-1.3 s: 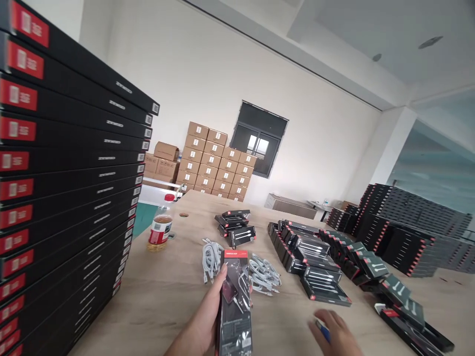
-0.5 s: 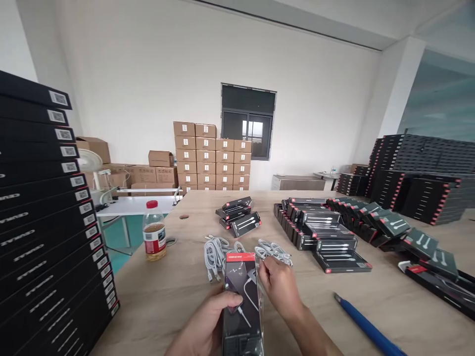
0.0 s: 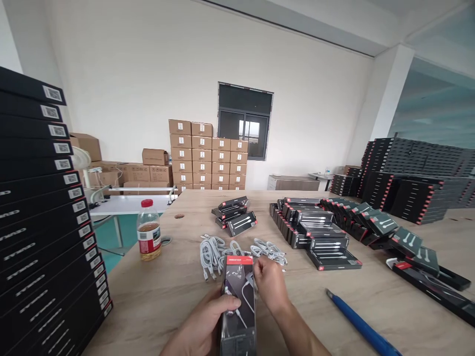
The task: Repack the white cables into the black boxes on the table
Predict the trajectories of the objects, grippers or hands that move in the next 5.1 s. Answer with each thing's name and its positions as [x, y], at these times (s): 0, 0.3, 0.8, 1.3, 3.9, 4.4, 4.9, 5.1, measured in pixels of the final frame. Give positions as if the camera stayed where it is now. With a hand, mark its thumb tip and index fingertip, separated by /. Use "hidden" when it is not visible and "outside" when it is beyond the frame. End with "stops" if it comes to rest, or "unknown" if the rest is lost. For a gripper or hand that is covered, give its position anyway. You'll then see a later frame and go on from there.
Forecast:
black cable box with red stripe: [239, 305] [238, 305] [233, 302] [228, 295] [221, 326] [220, 288] [220, 289] [195, 292]
clear plastic wrap: [241, 307] [240, 305] [238, 306] [227, 313] [346, 270] hidden hidden hidden
left hand: [242, 301]/[244, 291] [238, 305]/[244, 297] [235, 276]/[233, 262] [244, 283]/[243, 270] [225, 281]/[247, 303] [229, 300]/[224, 251] [241, 301]/[235, 260] [227, 300]/[231, 264]
right hand: [257, 264]/[256, 276] [271, 250]/[275, 267] [247, 269]/[252, 293] [241, 272]/[240, 297] [356, 273]/[353, 274] unknown

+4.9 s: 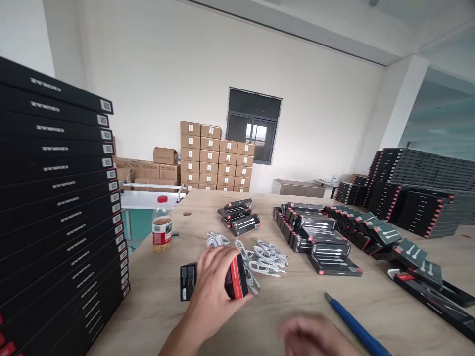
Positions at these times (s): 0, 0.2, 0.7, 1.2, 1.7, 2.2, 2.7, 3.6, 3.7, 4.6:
black cable box with red stripe: [226, 278] [205, 279] [206, 279] [216, 280] [221, 281] [212, 277] [197, 281] [187, 292] [187, 295] [203, 286]
left hand: [245, 290]/[241, 253] [232, 290]/[236, 257] [229, 290]/[241, 261] [236, 296]/[250, 270] [240, 296]/[250, 268] [230, 280]/[235, 255] [232, 274]/[238, 254] [223, 291]/[233, 261] [224, 295]/[234, 264] [228, 288]/[239, 251]
right hand: [280, 312]/[275, 311] [235, 260]/[233, 254] [234, 281]/[228, 275] [243, 287]/[236, 278] [249, 280]/[244, 277] [248, 269]/[247, 254] [242, 268]/[234, 266] [255, 273]/[251, 269] [255, 272]/[253, 274] [241, 273]/[240, 254]

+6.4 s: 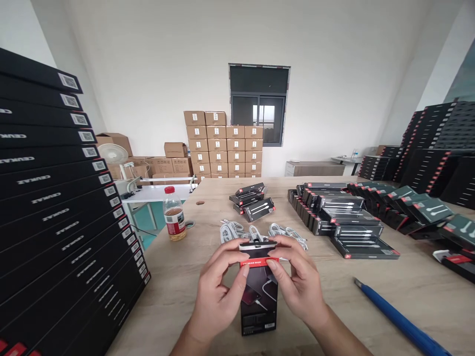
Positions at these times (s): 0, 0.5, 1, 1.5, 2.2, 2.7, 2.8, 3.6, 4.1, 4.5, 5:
black cable box with red stripe: [258, 289] [260, 282] [260, 283] [266, 258] [161, 328] [148, 322] [142, 326] [127, 319] stops
black cable box with red stripe: [258, 209] [258, 209] [258, 209] [258, 209] [258, 209] [258, 209] [258, 209] [258, 209] [255, 208] [263, 213] [248, 269]
left hand: [244, 267]/[249, 261] [244, 269]/[254, 263] [243, 268]/[256, 267] [261, 297]/[255, 246] outside/[142, 328] outside/[145, 328] outside/[143, 326] [241, 254]/[239, 265] [246, 271]/[249, 270] [247, 269]/[250, 271] [256, 263]/[268, 262]
right hand: [272, 260]/[268, 257] [274, 259]/[268, 256] [276, 269]/[269, 261] [289, 235]/[286, 232] [254, 276]/[248, 277] [250, 284]/[244, 287] [249, 287]/[243, 289] [260, 258]/[256, 266] [236, 216]/[239, 209] [259, 202]/[263, 201] [296, 295]/[288, 265]

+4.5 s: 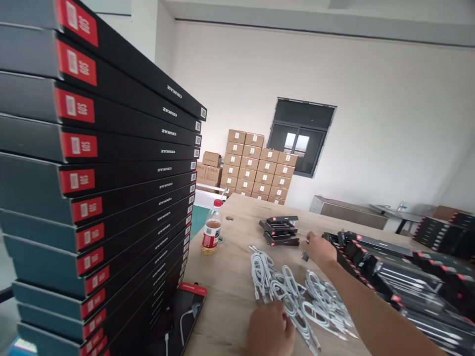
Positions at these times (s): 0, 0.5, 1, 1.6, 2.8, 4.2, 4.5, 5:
black cable box with red stripe: [307, 252] [319, 328] [280, 300] [276, 295] hidden outside [296, 319] [284, 285]
blue utility knife: outside outside outside [322, 331] [357, 316] [335, 335] [331, 329] [330, 336]
clear plastic wrap: hidden [315, 324] [278, 297] [273, 293] hidden [306, 355] [293, 316] [280, 283]
left hand: [285, 318]/[287, 321] [321, 324]/[330, 327] [270, 274]/[290, 291] [264, 272]/[279, 275] unknown
right hand: [302, 237]/[305, 237] outside/[349, 339] outside/[399, 342] [312, 331]/[302, 308] [339, 311]/[335, 294] [325, 333]/[317, 308] [322, 330]/[315, 308] [311, 331]/[305, 314]

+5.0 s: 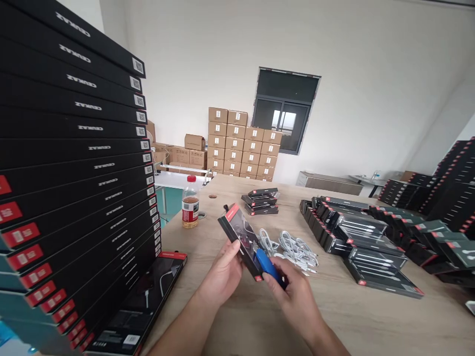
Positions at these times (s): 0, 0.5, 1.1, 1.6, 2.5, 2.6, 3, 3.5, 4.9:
black cable box with red stripe: [242, 240] [239, 241] [237, 241] [244, 251] [257, 269] [254, 269] [246, 267] [253, 275] [263, 286]
blue utility knife: [268, 267] [263, 274] [262, 273] [264, 273] [298, 255] [294, 251] [296, 258] [350, 300] [394, 326]
clear plastic wrap: [242, 240] [239, 241] [237, 241] [244, 251] [257, 269] [256, 269] [248, 266] [255, 273] [265, 286]
left hand: [241, 239]/[248, 234] [247, 253]/[246, 228] [245, 252]/[242, 228] unknown
right hand: [267, 273]/[265, 262] [261, 281]/[260, 276] [261, 281]/[261, 276] [261, 280]/[262, 277] [289, 253]/[292, 253] [288, 255]/[290, 254] [294, 260]/[294, 260] [342, 289]/[346, 287] [286, 259]/[290, 266]

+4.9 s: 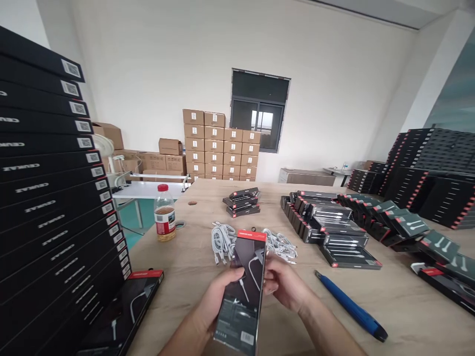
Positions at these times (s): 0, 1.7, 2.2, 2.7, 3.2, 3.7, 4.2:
black cable box with red stripe: [243, 292] [233, 293] [248, 297] [227, 261] [223, 263] [224, 267] [218, 270]
left hand: [246, 268]/[257, 274] [242, 269]/[240, 257] [253, 281]/[250, 261] [233, 260]/[217, 229] [237, 273]/[233, 240] [232, 284]/[248, 250] [238, 287]/[257, 266]

